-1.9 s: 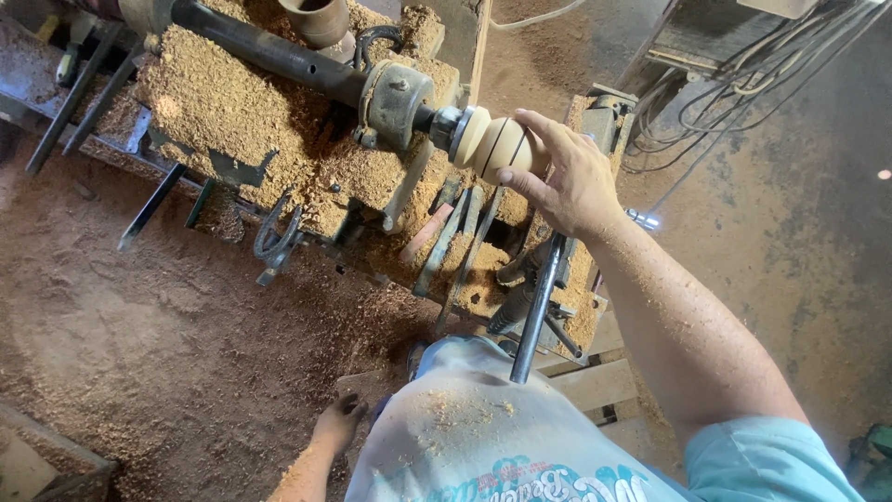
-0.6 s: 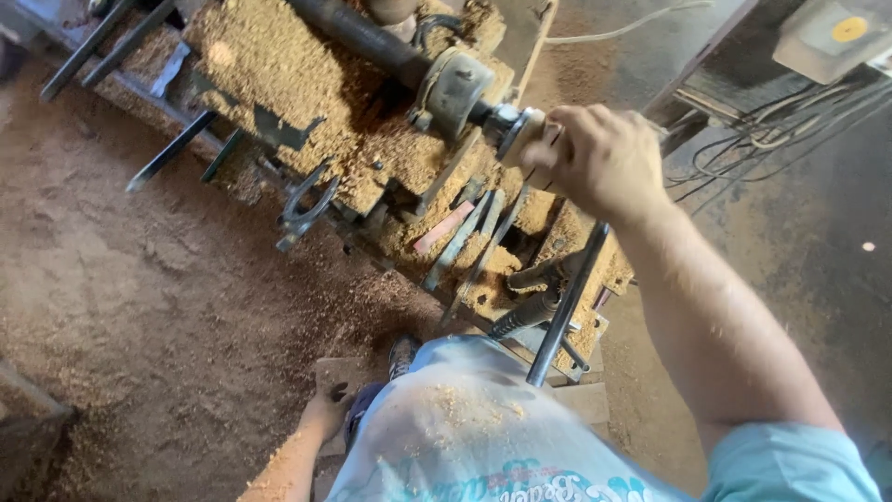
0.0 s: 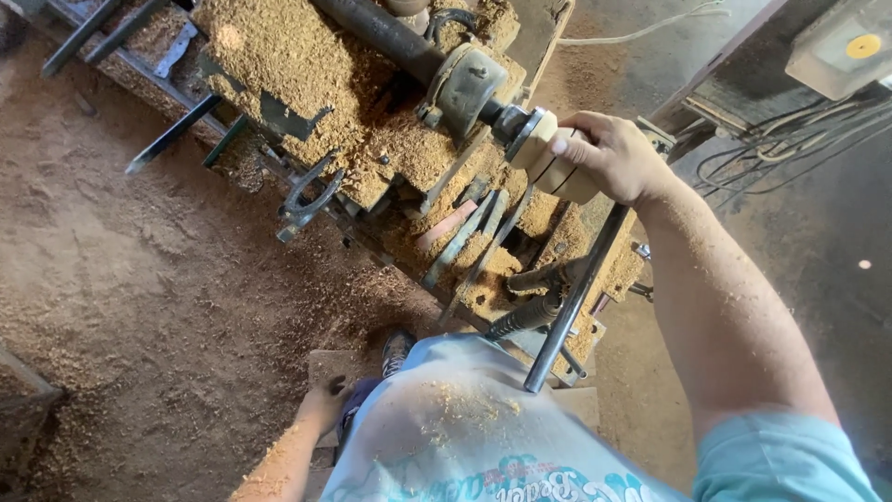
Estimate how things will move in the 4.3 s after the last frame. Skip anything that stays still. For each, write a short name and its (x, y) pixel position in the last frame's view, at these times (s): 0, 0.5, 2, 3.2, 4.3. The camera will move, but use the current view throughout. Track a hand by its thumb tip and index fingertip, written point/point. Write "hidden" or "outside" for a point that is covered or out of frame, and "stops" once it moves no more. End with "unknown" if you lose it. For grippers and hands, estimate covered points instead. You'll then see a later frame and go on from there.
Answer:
turned wooden cup with dark rings: (560, 162) (561, 162) (567, 161) (588, 168) (592, 171)
left hand: (357, 384)/(345, 378) (353, 383)/(344, 376) (377, 374)/(365, 363) (578, 209)/(614, 136) (659, 134)/(603, 150)
right hand: (551, 141)/(551, 132) (563, 120)/(561, 154) (615, 140)/(604, 143) (546, 340)/(539, 335) (615, 222)/(616, 209)

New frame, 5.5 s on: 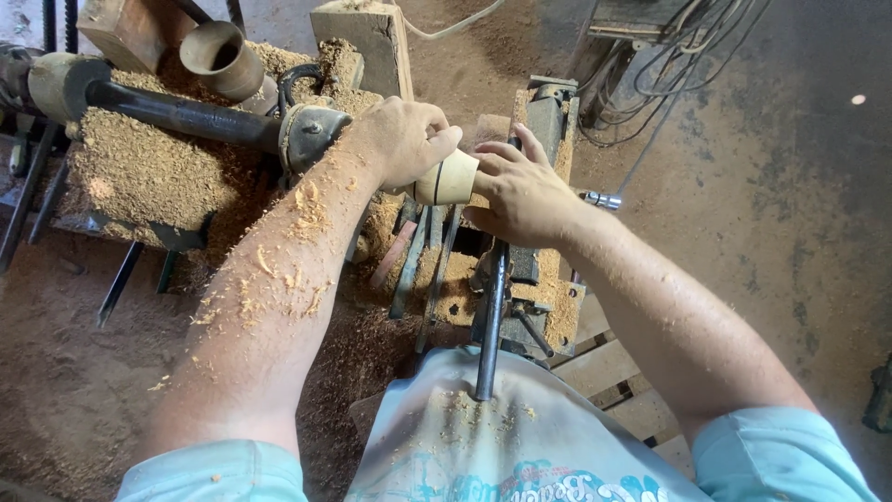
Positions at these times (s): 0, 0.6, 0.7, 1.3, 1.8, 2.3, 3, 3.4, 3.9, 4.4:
left hand: (451, 138)/(446, 144) (454, 132)/(446, 138) (449, 134)/(446, 138) (447, 136)/(448, 139) (443, 146)/(435, 141) (439, 146)/(426, 139) (440, 146)/(424, 141) (448, 152)/(419, 146) (433, 151)/(416, 153) (440, 146)/(422, 151)
right hand: (463, 218)/(460, 185) (489, 160)/(491, 124) (475, 152)/(491, 119) (482, 155)/(495, 131) (464, 132)/(434, 125) (467, 122)/(432, 126) (463, 120)/(423, 136) (469, 142)/(444, 149) (491, 181)/(488, 163) (459, 234)/(442, 185)

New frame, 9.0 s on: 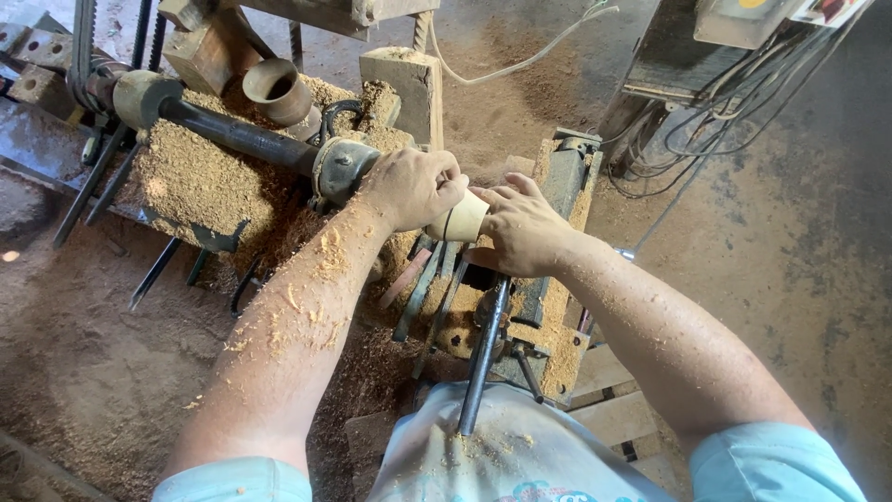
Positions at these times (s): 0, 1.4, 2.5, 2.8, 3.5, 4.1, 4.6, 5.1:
left hand: (457, 184)/(453, 185) (450, 193)/(440, 190) (451, 197)/(449, 186) (451, 197)/(447, 185) (450, 213)/(448, 186) (450, 214)/(449, 189) (409, 374)/(401, 344) (335, 435)/(335, 430)
right hand: (468, 256)/(468, 226) (483, 218)/(484, 210) (475, 213)/(487, 224) (470, 212)/(483, 222) (478, 216)/(487, 221) (485, 223)/(480, 217) (482, 227)/(484, 177) (438, 311)/(425, 320)

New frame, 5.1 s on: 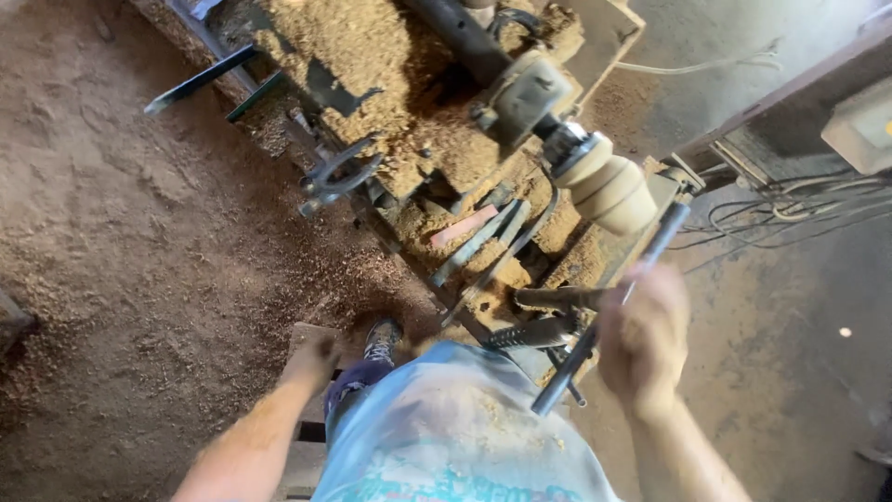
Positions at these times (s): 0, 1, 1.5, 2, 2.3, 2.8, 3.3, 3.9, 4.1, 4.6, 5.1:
small round-ended wooden block: hidden hidden hidden (526, 347) (520, 341) (513, 327) (509, 318) (568, 383) (601, 428) (591, 411) (689, 342)
left hand: (342, 348)/(337, 342) (437, 217)/(430, 234) (482, 296)/(514, 301) (400, 295)/(412, 301) (355, 267)/(347, 263) (377, 242)/(381, 243) (375, 240)/(372, 236) (389, 307)/(391, 297) (444, 324)/(449, 310) (583, 410)/(535, 352) (618, 384)/(610, 331)
right hand: (617, 301)/(617, 307) (512, 327)/(504, 326) (477, 374)/(498, 290) (498, 356)/(514, 313) (495, 349)/(508, 309) (483, 339)/(505, 299) (480, 327)/(497, 291) (535, 400)/(543, 340) (592, 471)/(573, 379) (614, 478)/(646, 423) (668, 367)/(707, 308)

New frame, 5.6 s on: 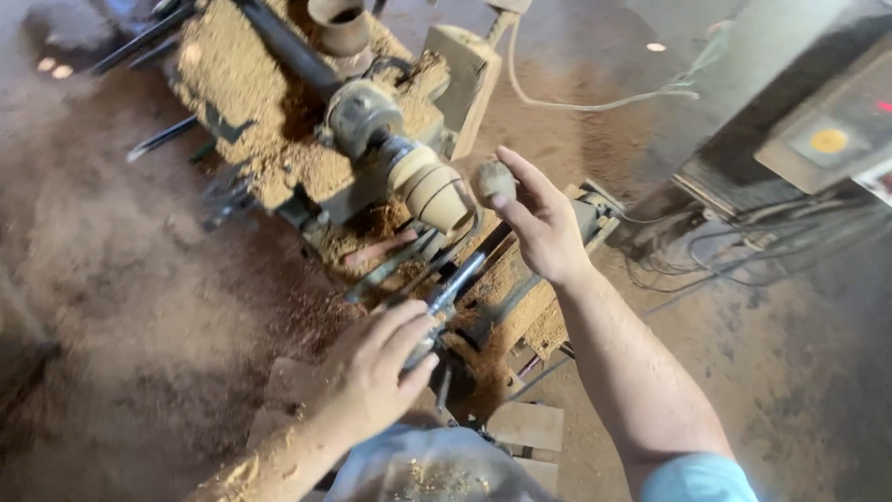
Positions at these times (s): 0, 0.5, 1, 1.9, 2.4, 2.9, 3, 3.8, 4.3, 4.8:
small round-ended wooden block: (493, 183) (486, 184) (477, 176) (495, 187) (500, 190) (500, 191) (495, 189) (479, 173) (476, 169) (471, 161)
left hand: (437, 353)/(434, 318) (428, 348)/(425, 320) (420, 341)/(419, 319) (431, 330)/(412, 313) (430, 329)/(411, 312) (427, 325)/(407, 310) (428, 324)/(408, 312) (421, 328)/(404, 315) stops
right hand: (495, 199)/(500, 152) (490, 193)/(489, 146) (477, 196)/(483, 144) (500, 201)/(491, 152) (507, 199)/(492, 153) (507, 202)/(493, 156) (504, 200)/(494, 154) (483, 188)/(483, 138) (479, 180)/(479, 133) (470, 174)/(477, 123)

